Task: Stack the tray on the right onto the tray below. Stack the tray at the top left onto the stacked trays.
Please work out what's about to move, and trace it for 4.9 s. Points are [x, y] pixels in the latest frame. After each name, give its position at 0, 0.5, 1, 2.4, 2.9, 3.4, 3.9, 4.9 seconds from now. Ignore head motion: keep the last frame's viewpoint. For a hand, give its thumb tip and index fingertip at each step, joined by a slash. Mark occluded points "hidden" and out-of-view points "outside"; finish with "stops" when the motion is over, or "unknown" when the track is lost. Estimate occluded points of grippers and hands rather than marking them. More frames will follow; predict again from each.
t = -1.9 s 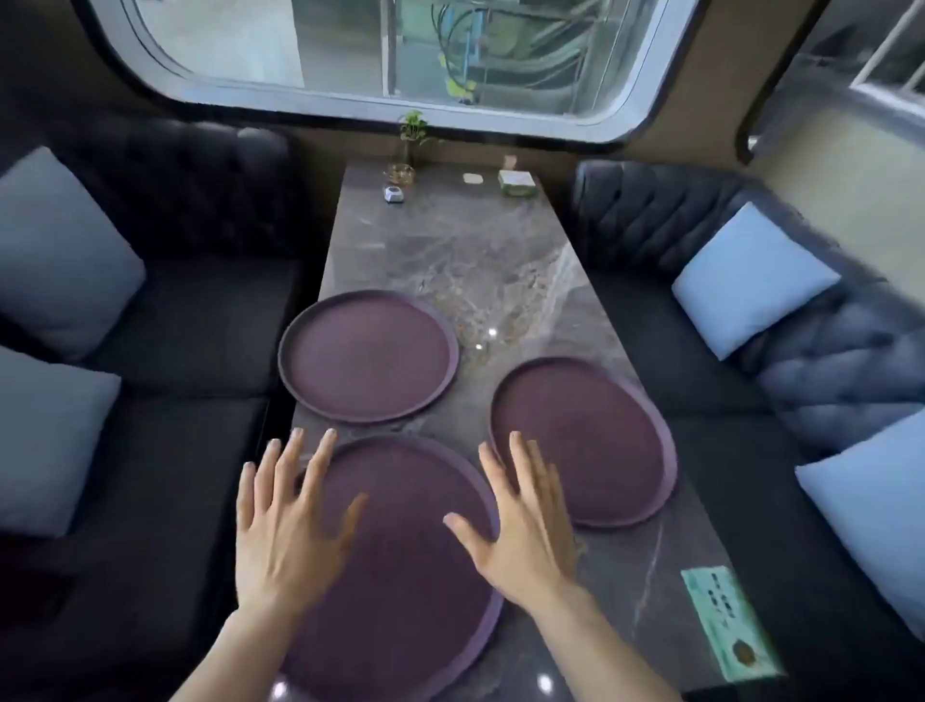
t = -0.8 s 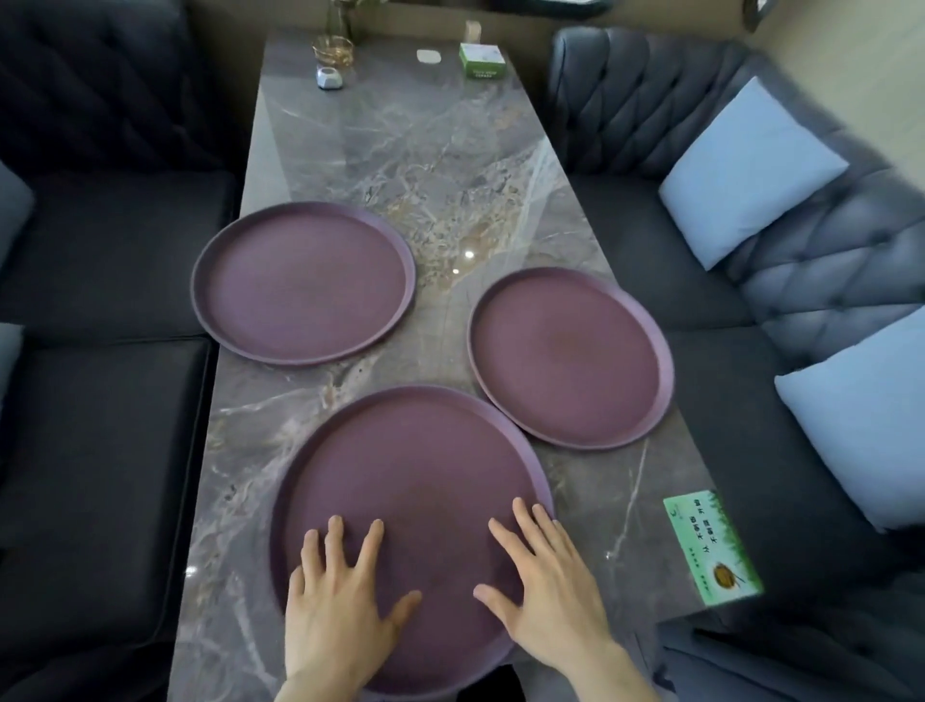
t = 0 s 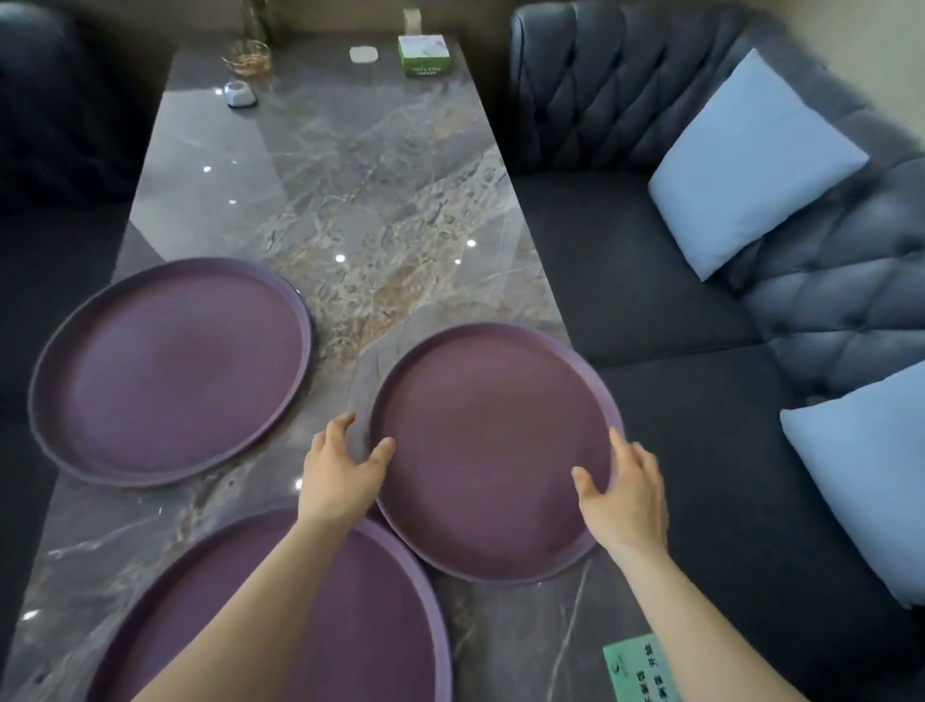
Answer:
round purple tray: [494, 452] [496, 465] [383, 563] [387, 637] [383, 673] stops
round purple tray: [171, 371] [171, 371] [171, 371] [171, 371] [171, 371] [173, 367] [185, 373] [257, 610]
left hand: [387, 438]/[350, 413] [388, 428]/[347, 405] [168, 568]/[158, 564] outside/[71, 689] [68, 598]/[60, 560] [45, 410]/outside [64, 377]/[1, 387] [44, 591]/[47, 543]
right hand: [579, 469]/[618, 428] [611, 436]/[652, 429] [508, 546]/[516, 539] [389, 690]/[449, 650] [278, 553]/[323, 495] [257, 371]/[309, 341] [246, 319]/[305, 303] [375, 633]/[414, 632]

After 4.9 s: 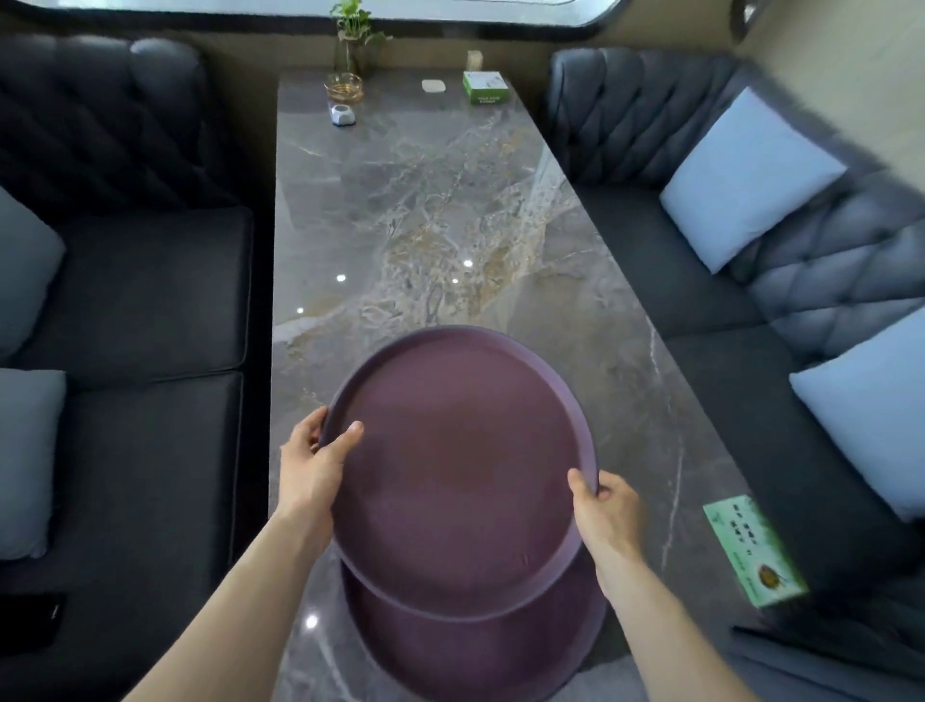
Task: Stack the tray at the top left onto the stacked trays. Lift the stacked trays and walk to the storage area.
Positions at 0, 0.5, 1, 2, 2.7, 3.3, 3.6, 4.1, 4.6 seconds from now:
round purple tray: [460, 472] [474, 554] [475, 558] [474, 560] [476, 520] [493, 321] [484, 302] [718, 314] outside
left hand: [361, 425]/[333, 408] [388, 510]/[354, 484] [372, 520]/[349, 495] [356, 520]/[346, 499] [385, 457]/[342, 453] [170, 180]/[202, 139] [108, 129]/[149, 87] [614, 209]/[469, 47] outside
right hand: [569, 465]/[578, 482] [593, 549]/[611, 547] [596, 565]/[611, 546] [604, 580]/[606, 552] [594, 508]/[620, 501] [821, 247]/[767, 250] [857, 227]/[798, 234] outside outside

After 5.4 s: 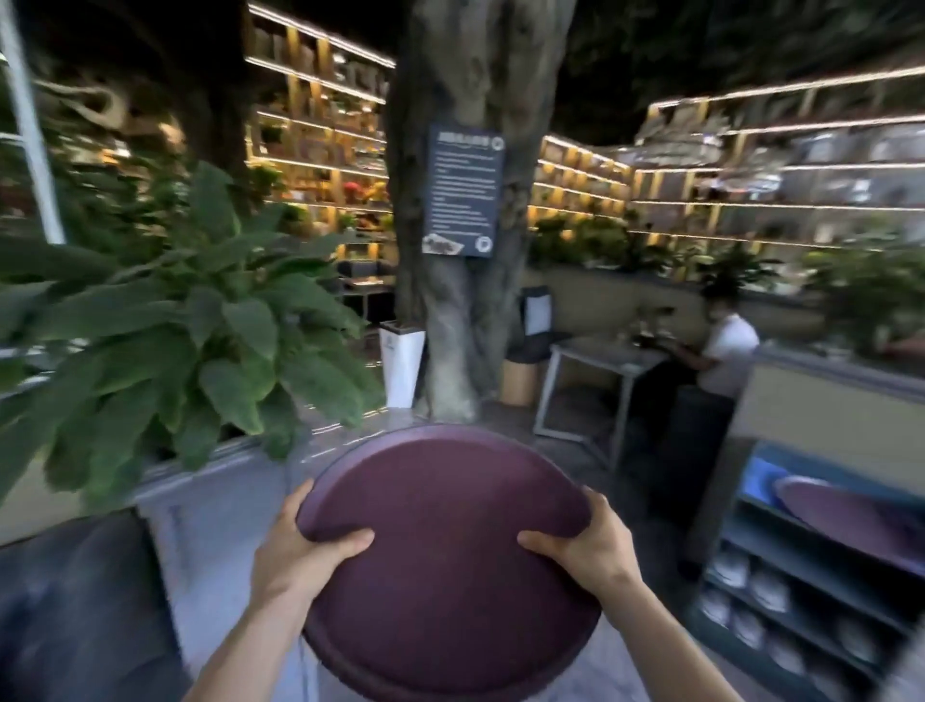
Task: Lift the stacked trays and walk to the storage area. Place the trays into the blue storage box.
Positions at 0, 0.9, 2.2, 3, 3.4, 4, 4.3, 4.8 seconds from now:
round purple tray: [451, 562] outside [905, 506] [889, 461] [856, 479] [838, 501] stops
left hand: [379, 539]/[316, 484] outside/[833, 577] [850, 468]/[802, 433] [854, 439]/[803, 426] [823, 462]/[780, 448] [808, 489]/[769, 474] stops
right hand: [515, 537]/[571, 492] outside outside outside [894, 482]/outside [870, 512]/[924, 524] stops

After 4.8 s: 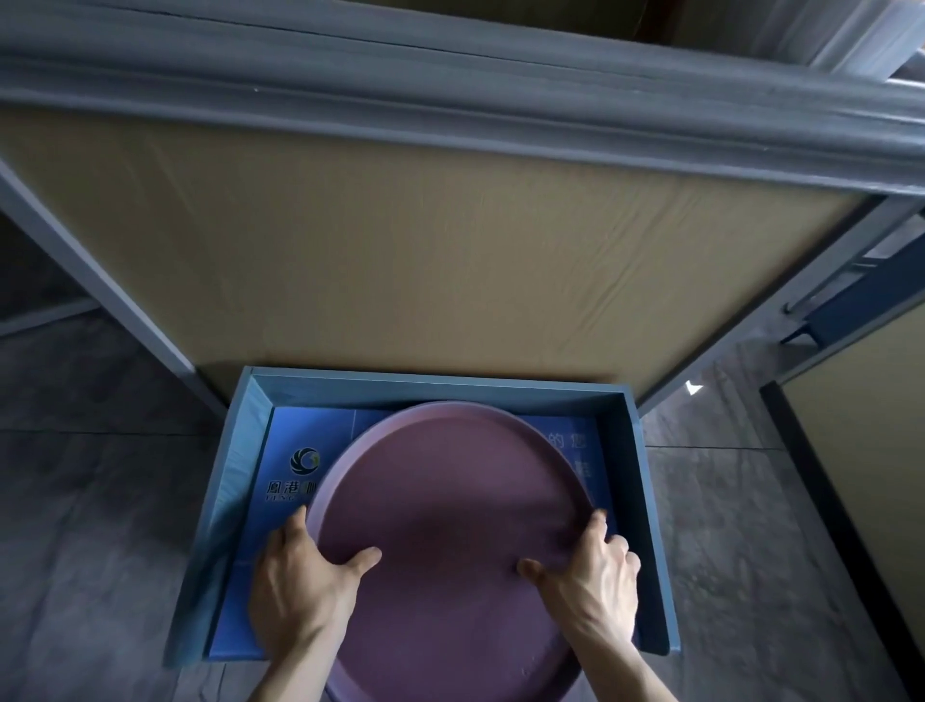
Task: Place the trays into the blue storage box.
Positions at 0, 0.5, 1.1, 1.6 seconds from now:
left hand: [387, 558]/[302, 518] [389, 557]/[303, 514] [378, 553]/[292, 517] [412, 573]/[284, 501]

